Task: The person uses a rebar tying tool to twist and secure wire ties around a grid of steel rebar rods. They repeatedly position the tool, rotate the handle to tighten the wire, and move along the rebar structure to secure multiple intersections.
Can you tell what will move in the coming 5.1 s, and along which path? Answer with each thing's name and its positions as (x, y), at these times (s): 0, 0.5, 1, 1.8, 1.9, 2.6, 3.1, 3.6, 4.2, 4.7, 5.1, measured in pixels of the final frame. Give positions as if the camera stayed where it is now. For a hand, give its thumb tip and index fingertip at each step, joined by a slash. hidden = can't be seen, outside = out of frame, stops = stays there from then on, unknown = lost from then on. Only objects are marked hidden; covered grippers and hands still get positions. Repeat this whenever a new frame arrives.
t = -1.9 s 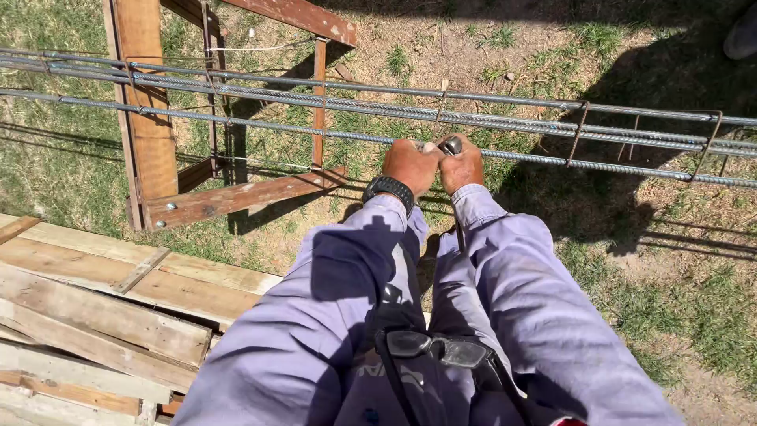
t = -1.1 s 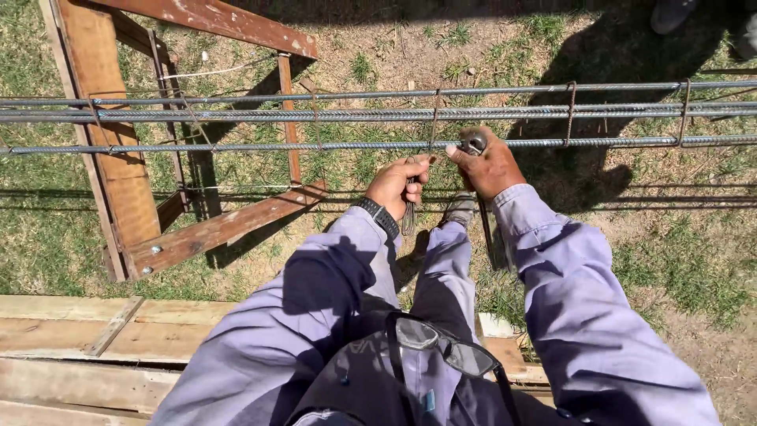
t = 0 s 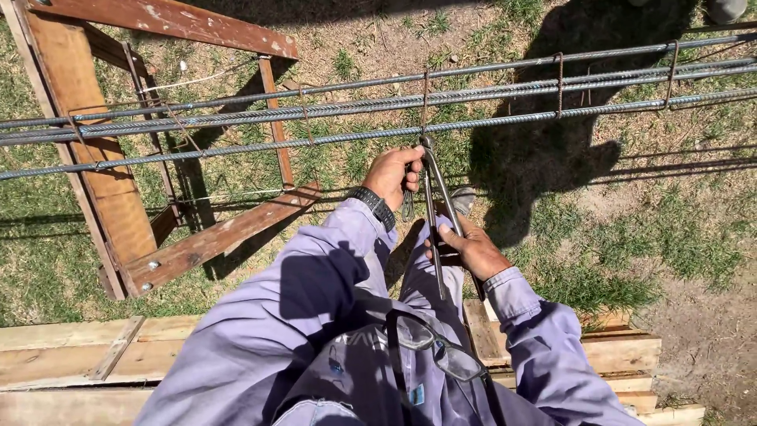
long steel tying pincers: (440, 211) (438, 205) (427, 219) (421, 213) (420, 214) (432, 208) (472, 237) (536, 237) (546, 219) (547, 243) (606, 236)
bundle of thin tie wire: (409, 192) (415, 164) (422, 172) (417, 183) (417, 185) (423, 183) (453, 188) (466, 176) (470, 209) (460, 210) (502, 272)
left hand: (424, 149)/(418, 152) (456, 165)/(417, 170) (452, 163)/(439, 185) (443, 197)/(428, 196) (446, 194)/(429, 197) (465, 182)/(454, 198) (493, 210)/(479, 218) (479, 206)/(488, 189) (493, 218)/(468, 246) (459, 179)/(458, 190) (513, 287)/(482, 285)
right hand: (424, 227)/(430, 213) (416, 230)/(430, 227) (406, 265)/(413, 267) (398, 270)/(404, 269) (397, 262)/(410, 268) (421, 265)/(436, 268) (463, 291)/(484, 279) (494, 280)/(506, 297) (503, 202)/(499, 205) (508, 218)/(506, 211) (608, 192)/(599, 190)

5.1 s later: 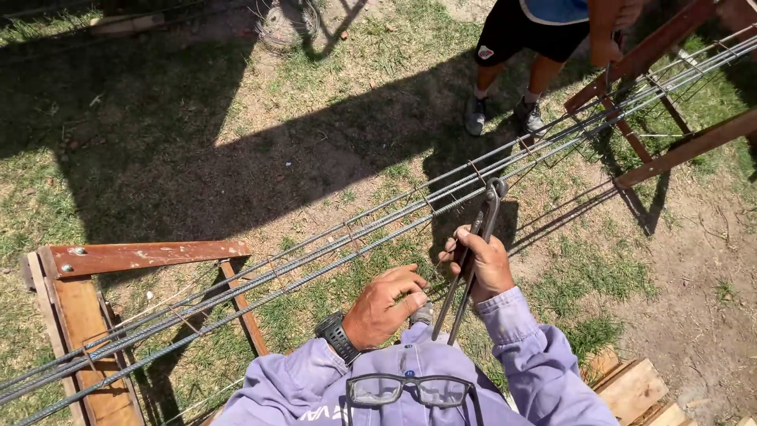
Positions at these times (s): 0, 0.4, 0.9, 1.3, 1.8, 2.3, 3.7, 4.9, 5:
long steel tying pincers: (472, 254) (481, 262) (489, 255) (495, 265) (495, 247) (469, 199) (440, 199) stops
bundle of thin tie wire: (428, 296) (439, 287) (427, 273) (435, 286) (432, 266) (422, 268) (439, 245) (433, 232) (434, 231)
left hand: (426, 288)/(417, 303) (434, 301)/(428, 310) (418, 277)/(419, 290) (427, 289)/(423, 309) (424, 276)/(431, 280) (424, 272)/(423, 269) (422, 238)/(418, 225) stops
right hand: (456, 232)/(455, 234) (473, 238)/(472, 239) (474, 230)/(477, 233) (473, 247)/(476, 253) (473, 236)/(472, 241) (449, 207)/(451, 201) (426, 210)/(428, 199) stops

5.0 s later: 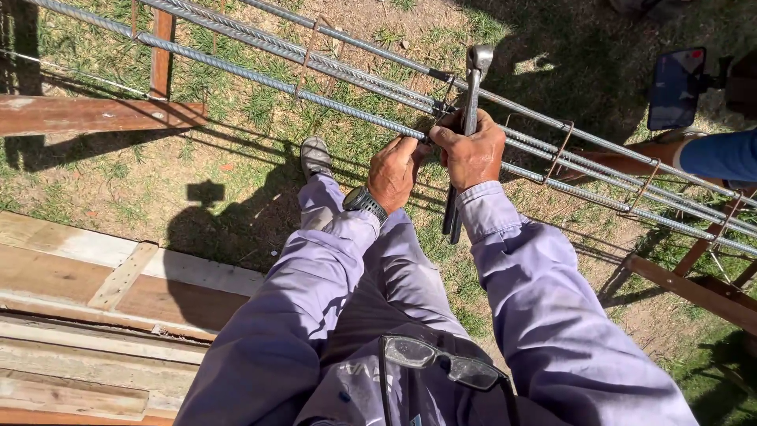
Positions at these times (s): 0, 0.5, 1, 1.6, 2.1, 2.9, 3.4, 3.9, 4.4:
long steel tying pincers: (467, 136) (469, 149) (435, 145) (450, 148) (463, 162) (458, 160) (459, 153) (462, 163) (461, 165)
left hand: (404, 152)/(419, 133) (418, 154)/(416, 145) (412, 154)/(411, 149) (416, 152)/(410, 151) (416, 150)/(414, 144) (419, 145)/(414, 144) (422, 150)/(415, 151) (412, 162)/(409, 157) (416, 151)/(413, 156)
right hand: (432, 129)/(446, 122) (452, 122)/(436, 134) (426, 160)/(436, 151) (441, 168)/(460, 149) (440, 159)/(436, 160) (444, 142)/(447, 143) (441, 130)/(444, 128) (432, 140)/(434, 136) (433, 136)/(433, 139)

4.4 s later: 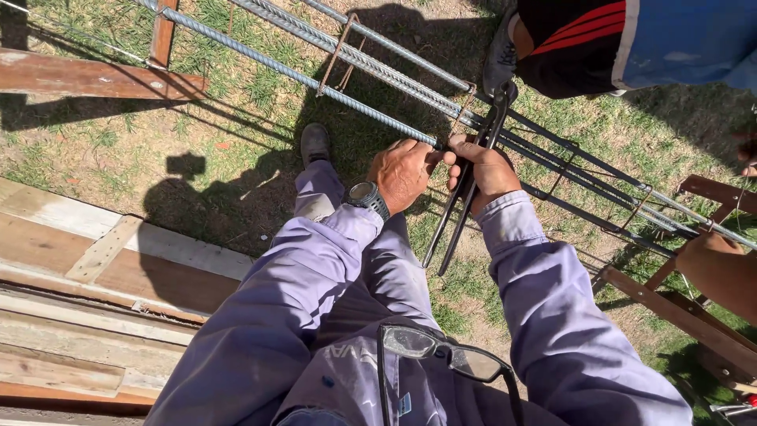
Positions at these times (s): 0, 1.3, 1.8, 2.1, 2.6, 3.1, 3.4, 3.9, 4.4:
long steel tying pincers: (475, 172) (451, 157) (448, 139) (438, 126) (448, 126) (457, 132) (455, 137) (469, 254) (431, 253)
bundle of thin tie wire: (435, 159) (434, 166) (434, 169) (424, 177) (407, 192) (389, 206) (391, 205) (379, 202) (378, 198)
left hand: (431, 153)/(428, 157) (445, 175)/(431, 147) (447, 183)/(431, 169) (470, 170)/(436, 171) (419, 152)/(409, 157) (439, 164)/(437, 166) (427, 172)/(434, 166) (428, 164)/(430, 156) (425, 164)/(422, 158)
right hand: (452, 140)/(451, 144) (426, 146)/(437, 149) (421, 148)/(431, 155) (420, 148)/(423, 146) (437, 155)/(433, 142) (433, 155)/(438, 160) (428, 151)/(437, 159) (451, 272)/(438, 282) (421, 275)/(419, 252)

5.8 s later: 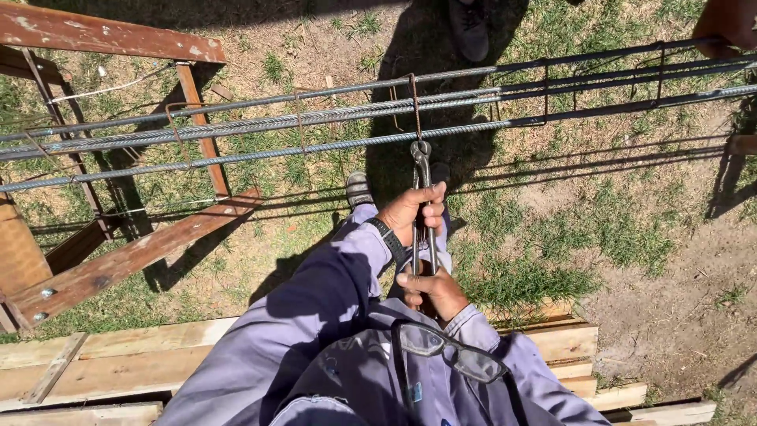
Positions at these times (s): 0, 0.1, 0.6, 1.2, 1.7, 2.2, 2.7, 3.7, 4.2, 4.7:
long steel tying pincers: (423, 219) (424, 214) (417, 220) (410, 201) (411, 229) (417, 226) (415, 208) (447, 229) (549, 296) (749, 425)
bundle of thin tie wire: (418, 187) (419, 186) (415, 187) (406, 180) (407, 191) (409, 187) (411, 182) (435, 199) (555, 254) (694, 350)
left hand: (447, 182)/(438, 201) (454, 188)/(450, 199) (453, 201)/(426, 206) (448, 188)/(419, 198) (434, 197)/(427, 203) (429, 181)/(422, 200) (449, 196)/(433, 202) (470, 202)/(457, 207) (564, 262)/(558, 282) (730, 339)/(684, 357)
right hand: (397, 279)/(406, 279) (393, 275)/(408, 272) (395, 282)/(402, 273) (415, 268)/(413, 259) (396, 284)/(405, 281) (399, 275)/(400, 274) (396, 272)/(410, 270) (460, 285)/(473, 275) (531, 336)/(526, 315) (715, 424)/(719, 423)

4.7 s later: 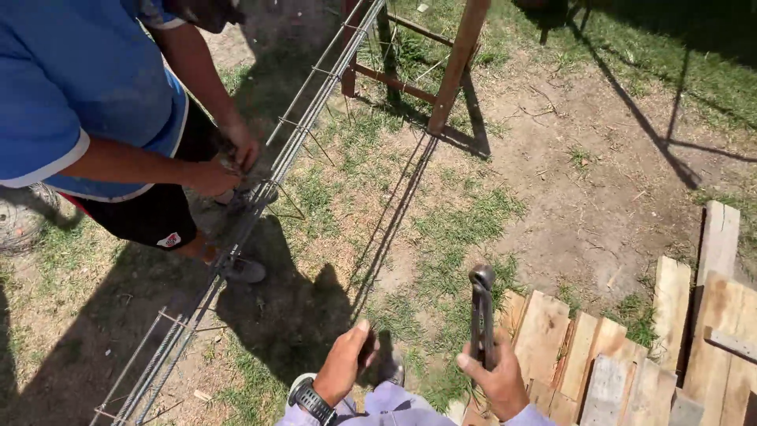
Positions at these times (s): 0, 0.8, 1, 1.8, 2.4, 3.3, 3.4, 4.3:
long steel tying pincers: (481, 325) (512, 213) (533, 195) (587, 113) (661, 3) outside outside outside
bundle of thin tie wire: (364, 349) (449, 199) (480, 185) (515, 125) outside outside outside outside
left hand: (364, 321)/(376, 354) (460, 188)/(449, 200) (479, 176)/(456, 188) (527, 124)/(510, 130) outside outside outside outside
right hand: (459, 357)/(474, 345) (492, 208)/(490, 207) (509, 191)/(509, 195) (569, 110)/(568, 110) outside/(648, 3) outside outside outside

